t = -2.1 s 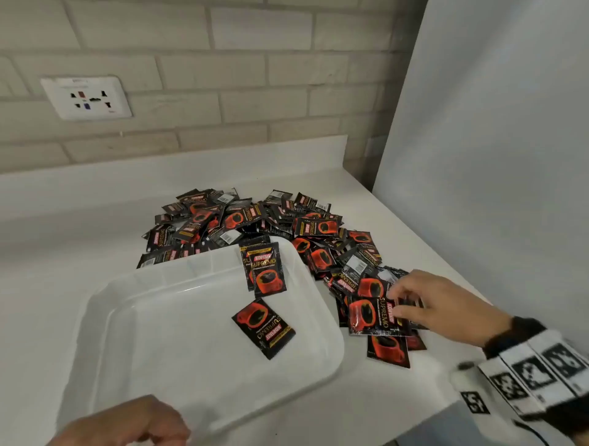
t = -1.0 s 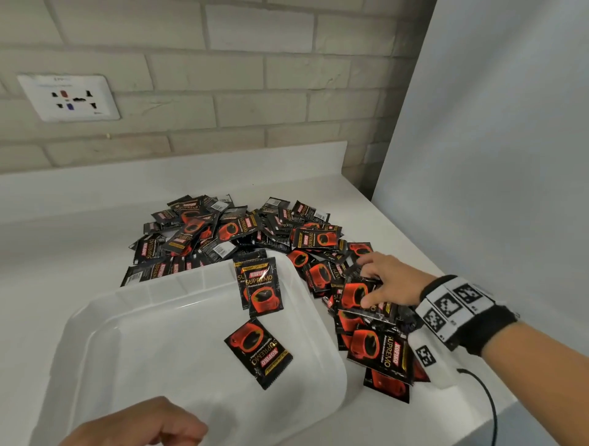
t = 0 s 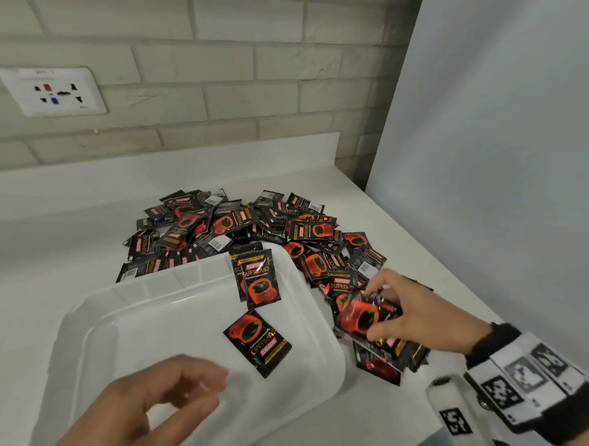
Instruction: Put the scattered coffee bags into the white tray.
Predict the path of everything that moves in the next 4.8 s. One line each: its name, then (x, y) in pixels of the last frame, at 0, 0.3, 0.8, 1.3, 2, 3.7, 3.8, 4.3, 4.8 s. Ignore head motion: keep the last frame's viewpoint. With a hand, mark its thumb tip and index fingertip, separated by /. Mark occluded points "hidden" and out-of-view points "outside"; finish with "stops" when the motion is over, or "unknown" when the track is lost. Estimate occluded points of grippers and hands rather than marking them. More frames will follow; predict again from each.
bunch of black and red coffee sachets: (379, 326) (288, 315) (142, 394) (182, 414) stops
bunch of black coffee sachets with barcodes: hidden (397, 301) (383, 296) (382, 293) (370, 266) (287, 314) (263, 319) (196, 375) (148, 415)
bunch of black coffee sachets: hidden hidden hidden hidden hidden (431, 301) (431, 301) (392, 297) (410, 275)
left hand: outside/(231, 396) (285, 387)/(294, 302) (134, 438)/(151, 356) (115, 399)/(137, 322) (165, 383)/(177, 310) (288, 329)/(293, 289) (253, 342)/(257, 296) unknown
right hand: (359, 335)/(363, 296) (274, 295)/(270, 258) (382, 293)/(372, 271) (366, 289)/(366, 288) (360, 270)/(366, 249) (294, 286)/(302, 251) (327, 282)/(326, 261) (380, 291)/(412, 264) (409, 273)/(408, 271)

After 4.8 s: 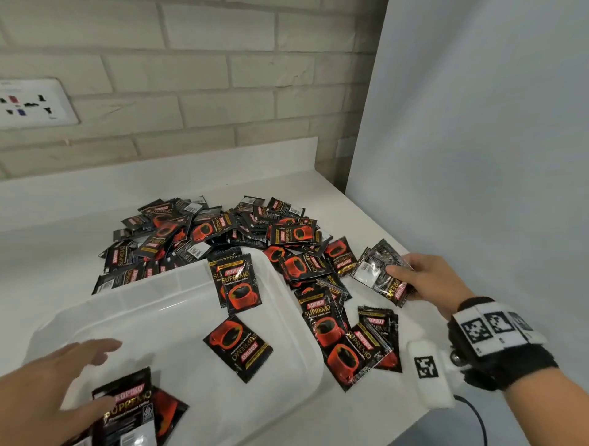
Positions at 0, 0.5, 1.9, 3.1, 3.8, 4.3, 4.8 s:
bunch of black coffee sachets: (385, 272) (375, 357) (127, 359) (121, 401) stops
stack of Kopiko Supremo coffee sachets: (320, 315) (320, 315) hidden (315, 302) (327, 307) (356, 288) (326, 325)
left hand: (88, 432)/(103, 356) (170, 409)/(190, 327) (137, 378)/(157, 323) (109, 431)/(141, 324) (144, 439)/(183, 304) (289, 305)/(295, 257) (305, 303)/(310, 268)
right hand: (385, 270)/(384, 268) (360, 350)/(366, 347) (214, 334)/(198, 270) (306, 323)/(319, 279) (314, 327)/(321, 285) (341, 291)/(345, 266) (312, 321)/(319, 301)

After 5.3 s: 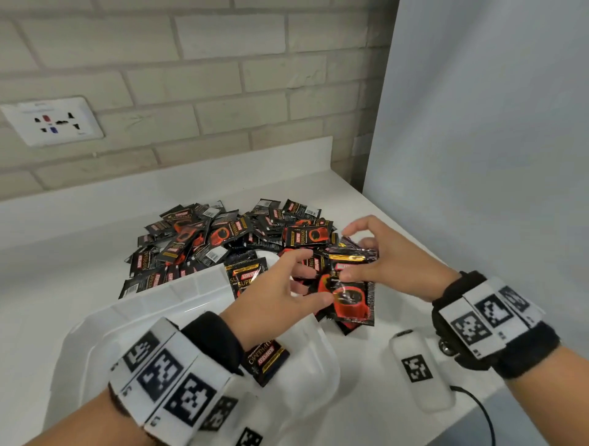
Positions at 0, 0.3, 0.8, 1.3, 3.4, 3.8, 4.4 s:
stack of Kopiko Supremo coffee sachets: (350, 287) (307, 275) (190, 266) (209, 281) (145, 370) (141, 373) (114, 418)
small bunch of black and red coffee sachets: (339, 315) (339, 315) (327, 304) (350, 318) (363, 268) (348, 267) (400, 269)
left hand: (334, 291)/(320, 245) (309, 281)/(303, 263) (198, 283)/(201, 253) (200, 308)/(220, 264) (139, 400)/(132, 371) (122, 393)/(131, 368) (75, 431)/(83, 385)
right hand: (334, 274)/(339, 234) (327, 243)/(326, 231) (328, 322)/(306, 298) (344, 333)/(345, 287) (354, 275)/(365, 262) (335, 278)/(348, 252) (378, 276)/(379, 261)

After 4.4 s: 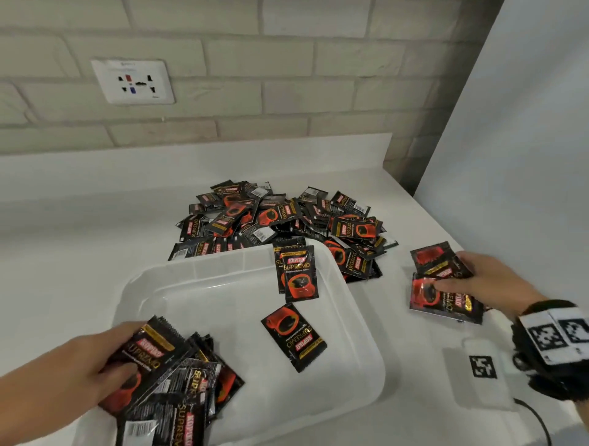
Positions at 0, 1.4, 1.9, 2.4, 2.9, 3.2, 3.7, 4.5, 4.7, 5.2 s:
stack of Kopiko Supremo coffee sachets: (143, 366) (192, 353) stops
small bunch of black and red coffee sachets: (444, 283) (271, 376) stops
heap of black and red coffee sachets: (354, 244) (354, 244) (354, 244) hidden hidden hidden (394, 343) stops
heap of black coffee sachets: hidden hidden (325, 207) (325, 207) (325, 207) (325, 207) hidden hidden hidden (371, 253)

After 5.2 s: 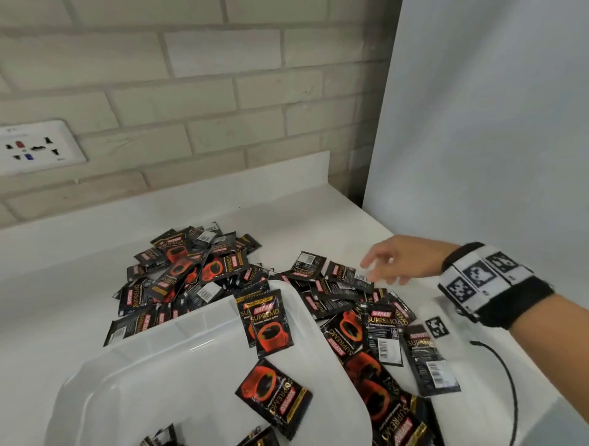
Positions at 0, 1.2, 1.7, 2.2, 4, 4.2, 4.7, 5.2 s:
bunch of black coffee sachets with barcodes: (405, 342) hidden (277, 440) outside outside stops
bunch of black and red coffee sachets: hidden hidden hidden hidden outside (403, 425) (400, 359) (266, 444)

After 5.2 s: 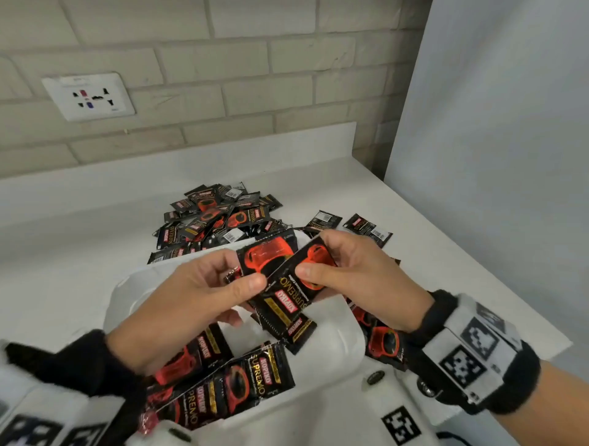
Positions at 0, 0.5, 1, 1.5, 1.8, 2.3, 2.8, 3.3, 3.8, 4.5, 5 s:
bunch of black and red coffee sachets: (276, 271) (107, 360) (153, 372) (192, 343) stops
black and red coffee sachet: (299, 280) (269, 326) (272, 365) (306, 329) stops
bunch of black and red coffee sachets: (382, 340) (382, 340) (382, 340) (382, 340) (391, 336) (402, 290) (362, 282) (390, 261) (387, 282) (278, 354) (287, 345)
left hand: (274, 286)/(272, 273) (119, 373)/(165, 314) (171, 398)/(184, 324) (133, 422)/(154, 328) (225, 348)/(240, 283) (239, 342)/(249, 278) (256, 327)/(265, 270) (255, 330)/(267, 273) (234, 326)/(246, 269) (216, 370)/(236, 265) (207, 361)/(232, 279)
right hand: (294, 269)/(295, 262) (268, 317)/(266, 313) (269, 381)/(242, 344) (375, 265)/(369, 270) (385, 354)/(388, 308) (385, 314)/(414, 305) (358, 306)/(333, 265) (379, 279)/(385, 267) (380, 294)/(385, 285) (278, 357)/(278, 331) (340, 227)/(333, 226)

